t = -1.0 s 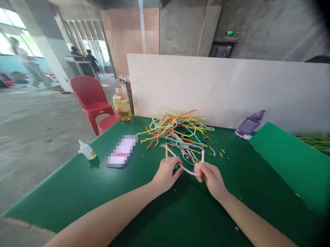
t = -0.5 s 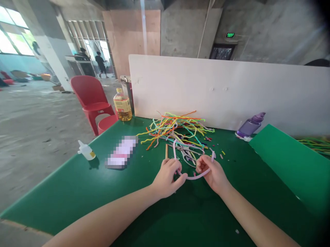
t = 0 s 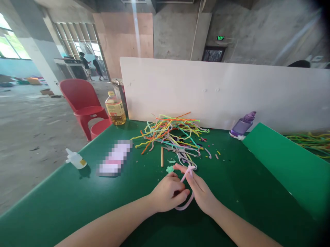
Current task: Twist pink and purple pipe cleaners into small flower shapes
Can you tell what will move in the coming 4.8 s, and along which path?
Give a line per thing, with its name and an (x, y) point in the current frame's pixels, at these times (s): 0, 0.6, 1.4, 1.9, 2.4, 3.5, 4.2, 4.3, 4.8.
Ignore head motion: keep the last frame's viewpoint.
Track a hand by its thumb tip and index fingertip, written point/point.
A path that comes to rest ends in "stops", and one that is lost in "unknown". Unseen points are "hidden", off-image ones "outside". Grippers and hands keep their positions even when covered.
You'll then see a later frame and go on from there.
pale pink pipe cleaner: (185, 206) (201, 199) (184, 181) (179, 175) (177, 170) stops
left hand: (187, 191)/(177, 199) (178, 175)/(181, 175) (178, 170)/(177, 176) (171, 160)/(172, 166) (178, 170)/(179, 164) (172, 162)/(178, 165) (169, 159)/(172, 167) (169, 159)/(171, 168) (166, 158)/(166, 168)
right hand: (188, 173)/(177, 170) (195, 162)/(189, 173) (180, 185)/(178, 183) (185, 173)/(178, 179) (185, 173)/(182, 183) (185, 172)/(175, 170) (184, 171)/(185, 177) (184, 172)/(183, 172) (184, 177)/(181, 170)

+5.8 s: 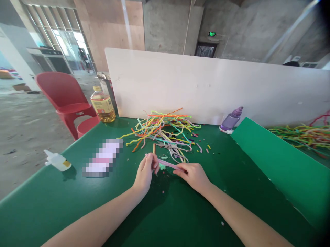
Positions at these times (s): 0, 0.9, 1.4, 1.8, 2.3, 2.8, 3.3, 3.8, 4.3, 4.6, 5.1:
pale pink pipe cleaner: (167, 164) (172, 154) (182, 168) (187, 178) (187, 195) (188, 195) (183, 191) (179, 196) (184, 187) (185, 189) (174, 188)
left hand: (153, 153)/(157, 162) (159, 156)/(165, 153) (176, 184)/(185, 177) (180, 197)/(186, 188) (173, 173)/(176, 172) (173, 174)/(171, 176) (171, 166)/(173, 173) (172, 169)/(174, 178) (172, 169)/(175, 178) (172, 169)/(175, 179) (171, 168)/(175, 175)
right hand: (174, 172)/(175, 171) (185, 155)/(180, 154) (183, 159)/(176, 166) (182, 159)/(182, 174) (173, 182)/(182, 201) (175, 179)/(183, 202) (176, 172)/(178, 194) (175, 182)/(171, 182) (175, 184)/(175, 180) (174, 185)/(174, 182) (174, 176)/(176, 183)

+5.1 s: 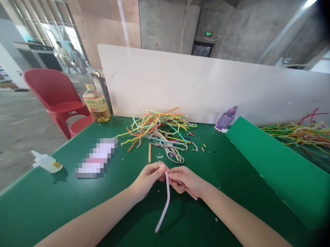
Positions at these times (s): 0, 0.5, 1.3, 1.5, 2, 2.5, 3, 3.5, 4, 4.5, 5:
pale pink pipe cleaner: (168, 187) (171, 184) (172, 190) (177, 204) (168, 182) (171, 184) (175, 187) (169, 189) (162, 190) (168, 179) (167, 174)
left hand: (166, 167)/(169, 174) (166, 166)/(167, 172) (166, 170)/(161, 182) (167, 173)/(159, 184) (162, 166)/(156, 181) (164, 168)/(160, 185) (165, 167)/(158, 182) (165, 167)/(158, 182) (165, 171)/(160, 185) (167, 168)/(166, 171) (164, 165)/(164, 171)
right hand: (168, 175)/(170, 182) (169, 172)/(166, 182) (167, 178)/(169, 188) (170, 181)/(174, 189) (169, 173)/(166, 184) (168, 177)/(167, 186) (168, 176)/(171, 183) (166, 177)/(170, 182) (165, 187)/(167, 189) (169, 173)/(168, 176) (171, 174)/(170, 175)

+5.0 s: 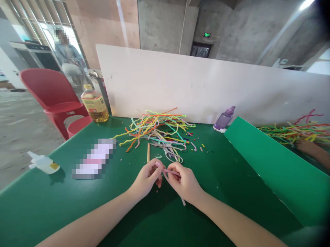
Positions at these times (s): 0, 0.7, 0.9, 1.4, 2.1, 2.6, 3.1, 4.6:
pale pink pipe cleaner: (165, 174) (161, 179) (162, 180) (162, 179) (164, 168) (164, 169) (163, 170) (165, 182)
left hand: (162, 165)/(163, 171) (166, 167)/(170, 165) (168, 171)/(172, 170) (166, 168)/(167, 172) (167, 167)/(162, 177) (167, 168)/(164, 178) (165, 169)/(163, 181) (168, 173)/(166, 180)

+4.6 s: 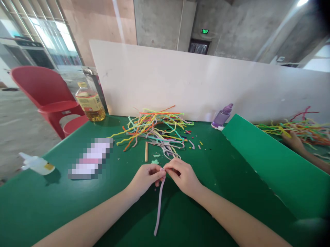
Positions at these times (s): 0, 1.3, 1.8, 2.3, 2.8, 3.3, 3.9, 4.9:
pale pink pipe cleaner: (163, 180) (159, 173) (166, 183) (164, 180) (163, 174) (163, 174) (168, 187) (164, 174)
left hand: (166, 172)/(163, 178) (158, 162)/(160, 166) (163, 171)/(164, 178) (164, 170)/(163, 177) (163, 168)/(159, 177) (163, 167)/(160, 175) (164, 170)/(161, 177) (163, 167)/(162, 173)
right hand: (169, 169)/(164, 171) (164, 173)/(160, 179) (168, 175)/(162, 181) (163, 178)/(165, 179) (166, 175)/(172, 181) (166, 175)/(170, 185) (162, 179)/(162, 183) (162, 174)/(167, 180)

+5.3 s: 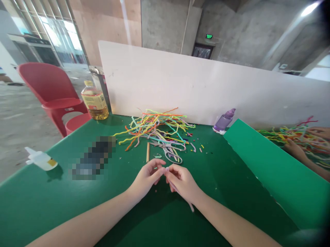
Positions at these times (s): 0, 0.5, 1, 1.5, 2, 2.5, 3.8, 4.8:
left hand: (166, 168)/(166, 167) (170, 175)/(168, 181) (172, 182)/(168, 189) (169, 177)/(167, 181) (165, 170)/(164, 175) (165, 169)/(163, 177) (164, 167)/(163, 175) (168, 173)/(164, 177)
right hand: (167, 170)/(166, 177) (168, 168)/(168, 173) (167, 173)/(166, 174) (170, 166)/(168, 169) (168, 166)/(169, 173) stops

